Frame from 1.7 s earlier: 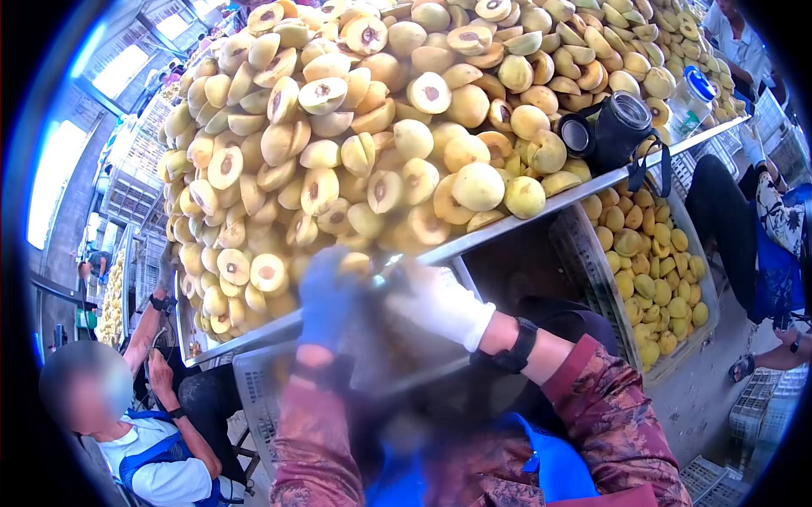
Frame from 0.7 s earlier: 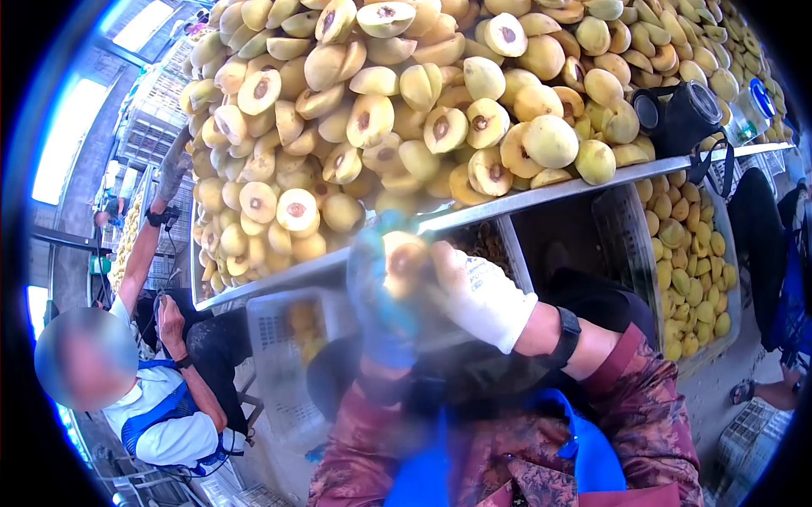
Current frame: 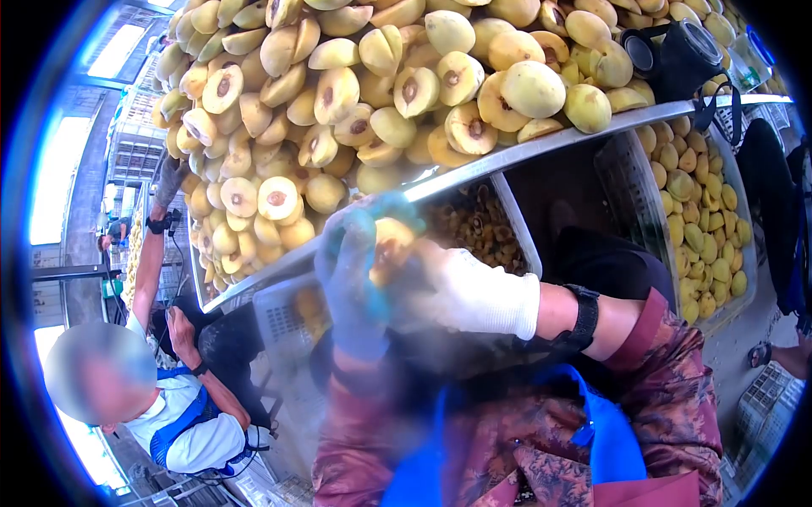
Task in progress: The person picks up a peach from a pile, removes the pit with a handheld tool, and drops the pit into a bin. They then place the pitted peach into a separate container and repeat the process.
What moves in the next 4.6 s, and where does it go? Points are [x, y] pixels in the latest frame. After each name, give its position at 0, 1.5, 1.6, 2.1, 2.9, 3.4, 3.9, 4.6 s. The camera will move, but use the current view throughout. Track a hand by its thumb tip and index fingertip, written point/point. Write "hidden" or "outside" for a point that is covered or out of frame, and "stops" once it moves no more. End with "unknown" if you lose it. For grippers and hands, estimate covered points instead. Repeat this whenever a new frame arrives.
dark-handled pitting tool: [411, 266] hidden hidden [392, 238] [429, 188] [418, 227] [414, 243] [409, 264]
yellow peach half: hidden [304, 181] [304, 181] [299, 196] [399, 222] [405, 238] [385, 241] [374, 253]
left hand: [349, 218]/[376, 203] [282, 244]/[247, 210] [314, 215]/[306, 167] [286, 205]/[273, 174] [357, 229]/[367, 207] [372, 238]/[382, 211] [354, 234]/[377, 207] [333, 257]/[343, 212]
right hand: [406, 295]/[407, 267] [451, 275]/[441, 268] [446, 277]/[434, 271] [391, 268]/[391, 234] [414, 220]/[421, 180] [421, 235]/[408, 206] [408, 265]/[404, 247] [402, 290]/[409, 257]

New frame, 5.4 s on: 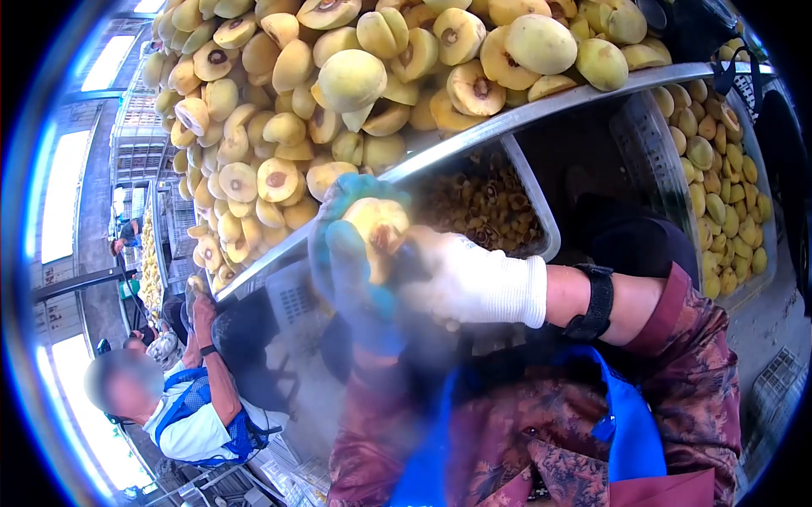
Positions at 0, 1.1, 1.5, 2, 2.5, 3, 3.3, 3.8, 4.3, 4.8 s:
dark-handled pitting tool: [406, 260] [409, 275] [407, 270] [406, 269] [399, 287] [362, 280] [377, 280] [386, 258] hidden hidden
yellow peach half: [377, 232] [382, 225] [384, 223] [371, 219] [372, 238] [342, 227] [343, 231] [358, 227] [276, 296] hidden
left hand: [329, 237]/[348, 184] [378, 216]/[372, 176] [390, 213]/[399, 187] [399, 215]/[404, 181] [384, 232]/[395, 208] [326, 214]/[351, 179] [332, 218]/[342, 185] [333, 208]/[342, 189] [267, 285]/[254, 269] [353, 174]/[313, 161]
right hand: [402, 299]/[397, 267] [398, 317]/[387, 301] [397, 314]/[397, 297] [393, 312]/[406, 303] [383, 314]/[390, 307] [349, 307]/[359, 300] [359, 310]/[362, 298] [381, 275]/[392, 255] [407, 255]/[401, 225] [411, 219]/[421, 202]

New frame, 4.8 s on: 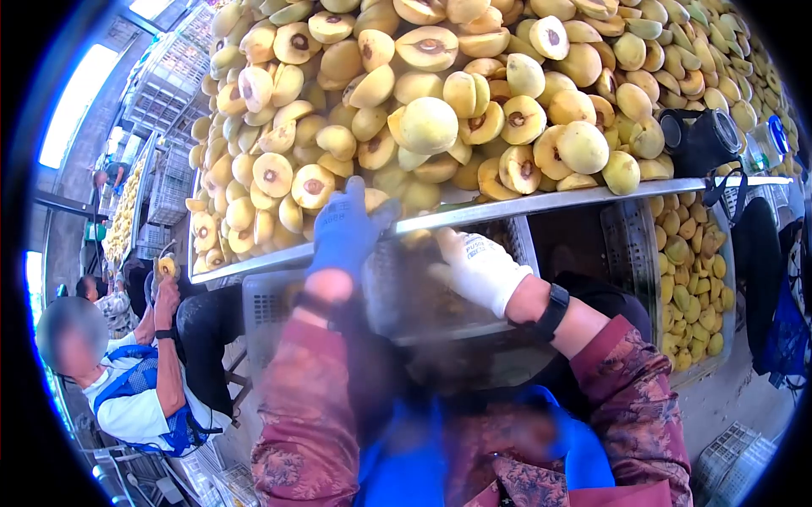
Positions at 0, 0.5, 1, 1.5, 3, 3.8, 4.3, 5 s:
dark-handled pitting tool: hidden hidden hidden [428, 264] [411, 300] [421, 303] [433, 300] [435, 318]
yellow peach half: [372, 199] [316, 227] [364, 253] [383, 263] [389, 282] [399, 281] [417, 264] [414, 271]
left hand: [393, 207]/[356, 182] [272, 225]/[312, 202] [401, 244]/[357, 216] [344, 247]/[382, 212] [352, 271]/[379, 235] [376, 258]/[396, 234] [410, 256]/[411, 221] [417, 259]/[407, 231]
right hand: [439, 263]/[449, 250] [455, 274]/[462, 258] [457, 260]/[459, 249] [417, 288]/[429, 258] [414, 321]/[416, 298] [417, 339]/[408, 330] [425, 338]/[421, 327] [414, 347]/[429, 347]

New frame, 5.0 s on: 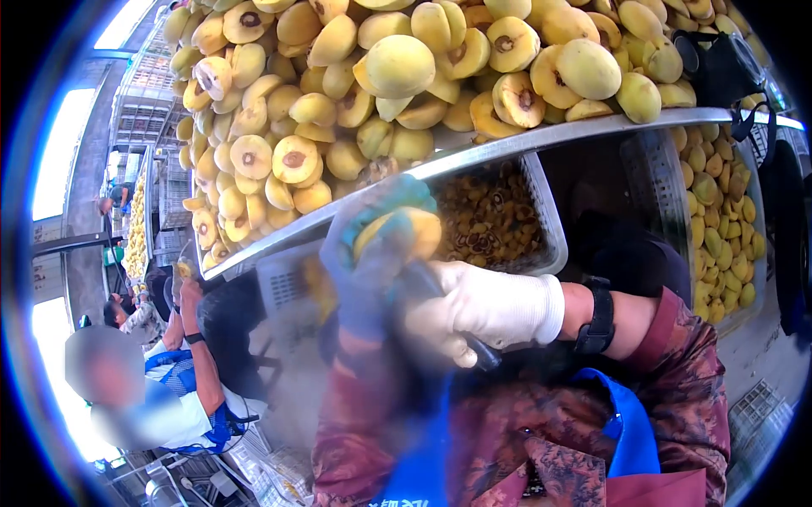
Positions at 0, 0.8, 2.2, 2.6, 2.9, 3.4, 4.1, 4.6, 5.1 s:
dark-handled pitting tool: [429, 289] [411, 333] [444, 212] [444, 215] [407, 202] [426, 213] [419, 240] [427, 256] [423, 266]
yellow peach half: [403, 234] [389, 261] hidden hidden hidden hidden hidden hidden hidden
yellow peach half: [313, 112] [313, 112] hidden [281, 120] [344, 161] [393, 200] [397, 214] [408, 224] [420, 217]
left hand: [401, 221]/[388, 189] [344, 258]/[406, 196] [325, 133]/[319, 85] [281, 128]/[270, 104] [290, 167]/[318, 137] [362, 188]/[382, 162] [351, 202]/[379, 167] [380, 184]/[408, 174] [405, 196]/[424, 173]
right hand: [407, 326]/[424, 324] [398, 357]/[418, 352] [440, 235]/[442, 206] [449, 236]/[445, 204] [403, 240]/[396, 180] [424, 243]/[439, 213] [420, 263]/[417, 236] [414, 301]/[411, 285] [407, 300]/[393, 278]

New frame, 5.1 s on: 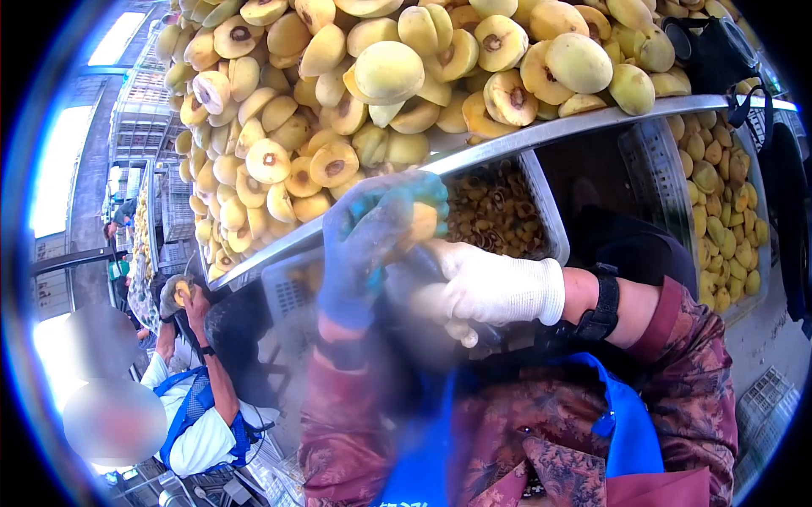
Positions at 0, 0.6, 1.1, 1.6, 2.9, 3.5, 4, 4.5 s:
dark-handled pitting tool: [421, 270] [432, 287] [464, 254] [428, 229] [420, 243] [423, 269] [428, 283] [437, 297]
yellow peach half: [334, 165] [334, 165] [334, 165] [332, 154] [386, 228] [406, 235] [416, 241] [417, 248]
left hand: [398, 203]/[417, 178] [374, 208]/[430, 180] [263, 250]/[235, 237] [349, 178]/[342, 147] [363, 210]/[374, 182] [381, 207]/[399, 186] [419, 225]/[425, 203] [394, 230]/[420, 200]
right hand: [407, 305]/[393, 283] [426, 329]/[451, 326] [487, 255]/[478, 247] [432, 253]/[429, 224] [422, 271]/[423, 231] [418, 307]/[406, 268] [420, 320]/[405, 295] [425, 331]/[446, 332]

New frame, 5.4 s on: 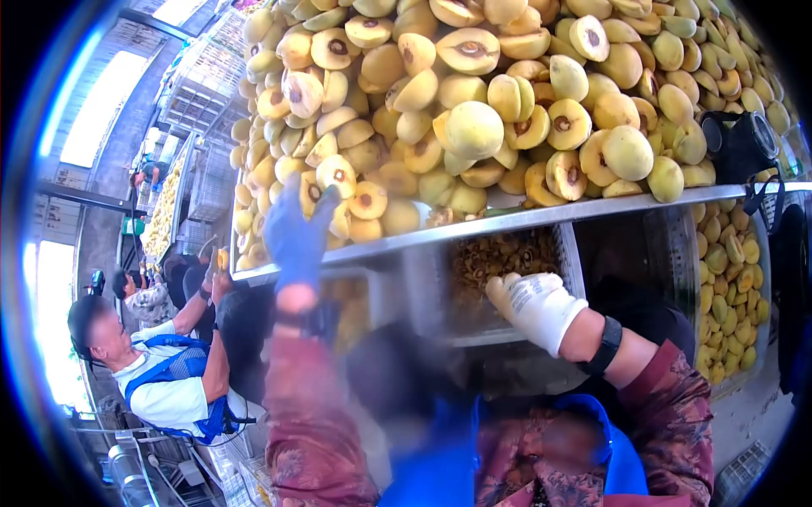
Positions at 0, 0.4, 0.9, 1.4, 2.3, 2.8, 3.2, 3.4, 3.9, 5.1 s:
dark-handled pitting tool: [475, 293] [470, 282] [485, 265] [481, 280] [505, 311] [504, 317] [499, 318] [495, 312] [480, 297] [471, 316]
yellow peach half: [335, 176] [351, 173] [458, 246] [472, 254] [494, 267] [496, 278] [491, 270] [487, 268] [482, 263] hidden
left hand: [331, 194]/[293, 176] [353, 175]/[332, 147] [454, 238]/[441, 215] [466, 239]/[466, 215] [477, 252]/[493, 230] [474, 253]/[491, 246] [459, 246]/[492, 227] [450, 243]/[486, 223] [479, 233]/[483, 232] [362, 225]/[326, 195]
right hand: [509, 301]/[504, 292] [468, 303]/[467, 277] [479, 287]/[492, 264] [478, 301]/[484, 269] [484, 340]/[509, 345] [495, 348]/[516, 350] [497, 349]/[513, 352] [495, 346]/[511, 349] [459, 328]/[470, 285] [467, 338]/[470, 310]

